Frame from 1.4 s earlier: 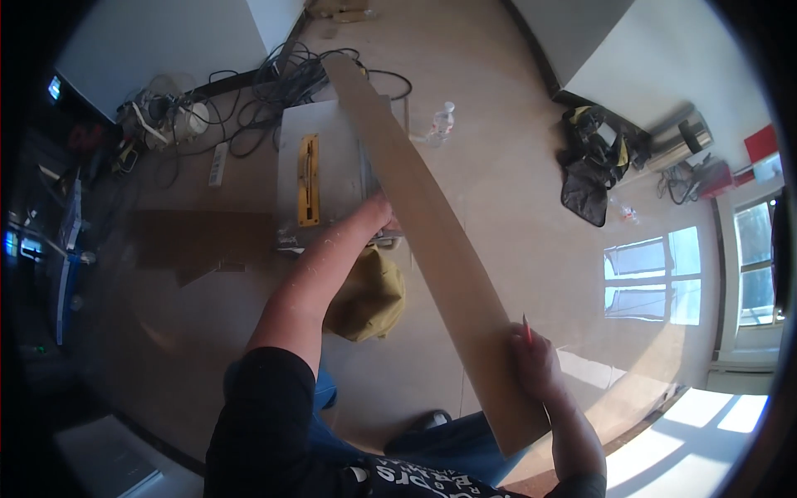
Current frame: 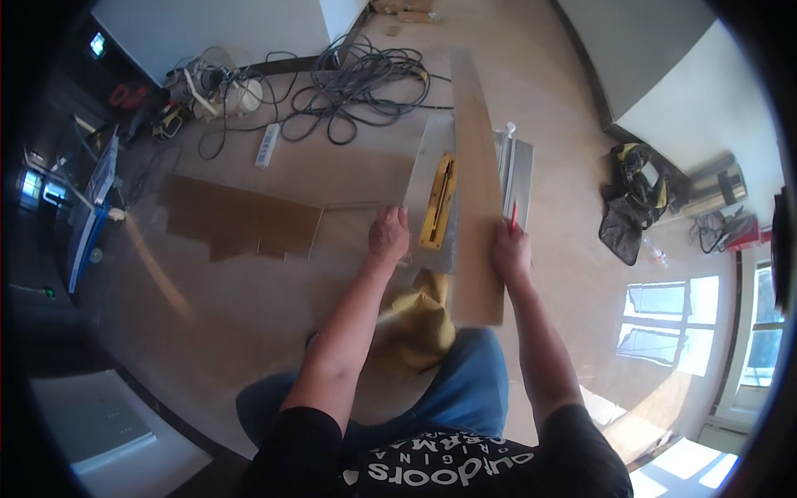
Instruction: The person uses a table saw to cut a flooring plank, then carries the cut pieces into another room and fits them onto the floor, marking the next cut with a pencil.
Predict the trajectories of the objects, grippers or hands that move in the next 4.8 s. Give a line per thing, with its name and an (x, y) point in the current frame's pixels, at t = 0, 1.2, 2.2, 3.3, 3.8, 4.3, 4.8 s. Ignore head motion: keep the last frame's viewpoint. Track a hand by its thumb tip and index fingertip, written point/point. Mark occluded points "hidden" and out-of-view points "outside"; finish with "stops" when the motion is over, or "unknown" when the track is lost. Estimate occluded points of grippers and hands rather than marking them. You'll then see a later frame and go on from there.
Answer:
long wood-look flooring plank: (478, 193) (477, 100) (461, 108) (456, 128) (453, 120) (454, 130) (454, 133)
red pencil: (513, 217) (534, 137) (483, 146) (477, 156) stops
left hand: (403, 211)/(400, 213) (434, 137)/(432, 122) stops
right hand: (502, 221)/(499, 228) (508, 135)/(506, 139) (474, 140)/(477, 132) (470, 149)/(473, 141) stops

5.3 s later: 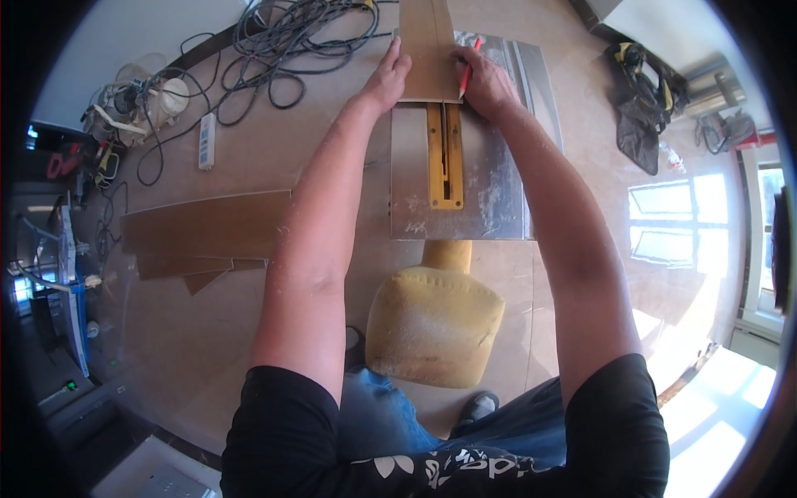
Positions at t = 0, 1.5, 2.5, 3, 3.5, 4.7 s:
long wood-look flooring plank: (428, 45) (423, 46) (425, 46) (426, 52) (425, 57) (428, 67)
red pencil: (470, 67) (465, 77) (466, 89) (467, 99) (469, 109) (472, 146)
right hand: (456, 64)/(454, 53) (457, 71)/(452, 60) (460, 87)/(455, 77) (460, 96)/(454, 84) (461, 107)/(456, 97) (461, 145)/(461, 132)

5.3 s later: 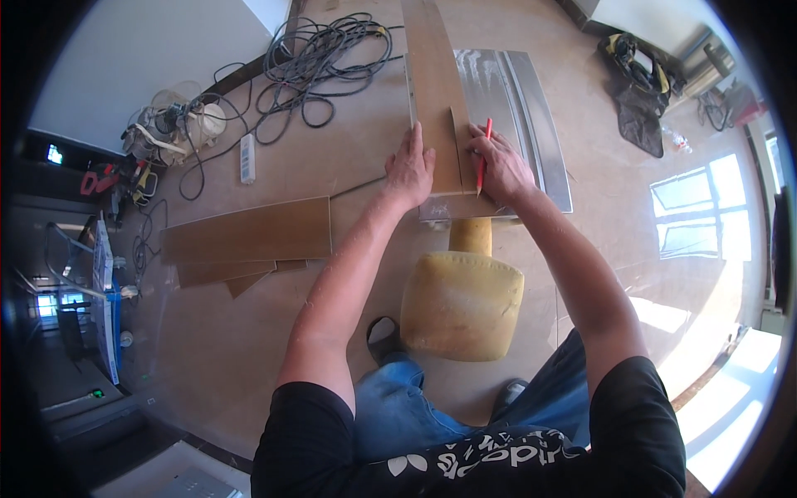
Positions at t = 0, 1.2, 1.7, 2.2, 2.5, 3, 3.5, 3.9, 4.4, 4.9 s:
long wood-look flooring plank: (438, 93) (440, 111) (442, 125) (443, 136) (443, 140) (442, 146) (444, 146) (445, 151) (447, 160) (445, 169)
red pencil: (483, 157) (485, 173) (489, 188) (491, 207) (492, 214) (504, 260) (493, 261) (495, 273) (496, 284) (497, 299)
left hand: (430, 152)/(413, 124) (429, 129)/(409, 105) (432, 144)/(411, 117) (435, 158)/(413, 130) (433, 166)/(413, 137) (433, 176)/(412, 145) (437, 181)/(414, 148) stops
right hand: (477, 154)/(474, 146) (479, 173)/(476, 165) (480, 190)/(478, 180) (483, 206)/(481, 197) (484, 215)/(482, 205) (483, 253)/(495, 247) (470, 249)/(485, 255) (473, 262)/(489, 268) (475, 276)/(490, 281) (475, 293)/(492, 297)

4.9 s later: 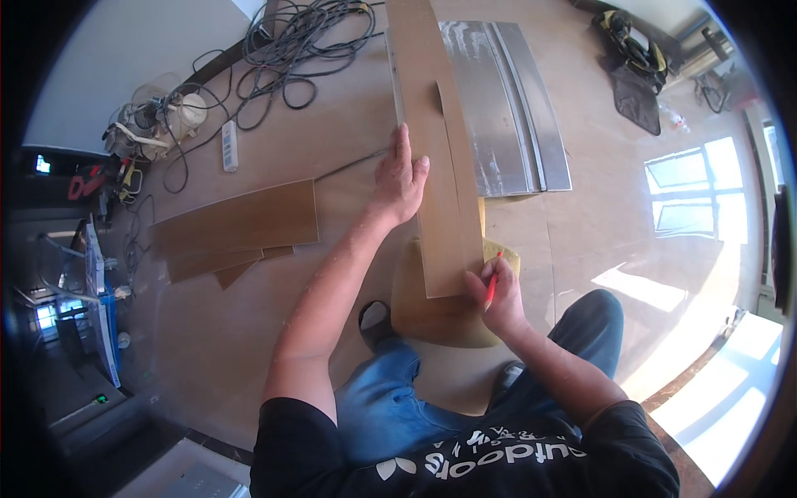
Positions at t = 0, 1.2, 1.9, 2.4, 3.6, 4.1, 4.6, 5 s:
long wood-look flooring plank: (435, 144) (440, 159) (442, 169) (444, 176) (447, 189) (449, 193) (449, 203) (449, 205)
red pencil: (493, 283) (493, 238) (495, 264) (494, 282) (495, 253) (495, 257) (496, 280) (494, 241)
right hand: (470, 276)/(488, 280) (467, 230)/(485, 234) (470, 257)/(490, 259) (471, 272)/(492, 273) (469, 245)/(492, 248) (467, 248)/(490, 252) (469, 269)/(492, 270) (465, 232)/(488, 236)

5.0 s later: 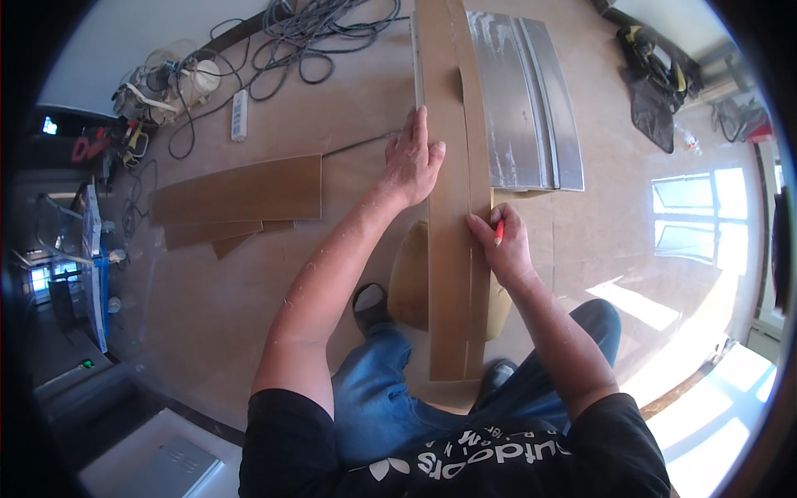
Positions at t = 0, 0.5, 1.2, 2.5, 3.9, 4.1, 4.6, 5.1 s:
long wood-look flooring plank: (457, 190) (457, 199) (456, 203) (455, 193) (455, 213) (457, 216) (459, 224) (457, 236)
red pencil: (499, 232) (499, 252) (498, 271) (493, 249) (491, 290) (491, 297) (491, 321) (488, 340)
right hand: (471, 219)/(493, 227) (472, 239)/(495, 246) (472, 256)/(495, 262) (468, 237)/(490, 245) (468, 276)/(489, 284) (470, 281)/(491, 290) (471, 304)/(491, 312) (469, 323)/(489, 331)

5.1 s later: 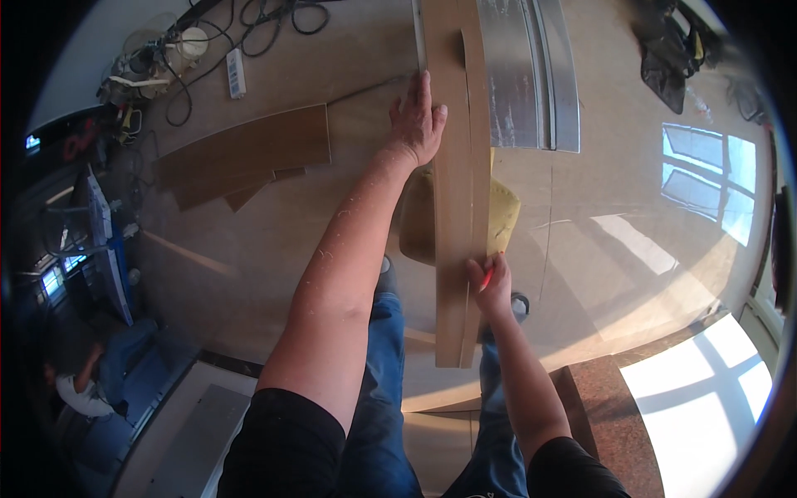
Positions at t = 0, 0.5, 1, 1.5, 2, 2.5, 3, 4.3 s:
long wood-look flooring plank: (461, 184) (463, 190) (464, 195) (464, 194) (463, 197) (464, 202) (464, 210) (464, 223)
red pencil: (487, 278) (487, 295) (487, 309) (495, 250) (491, 267) (489, 285) (487, 300) hidden
right hand: (471, 262)/(488, 269) (472, 281)/(488, 287) (471, 296)/(487, 300) (474, 236)/(493, 243) (475, 253)/(493, 260) (473, 268)/(491, 275) (473, 281)/(489, 289) unknown

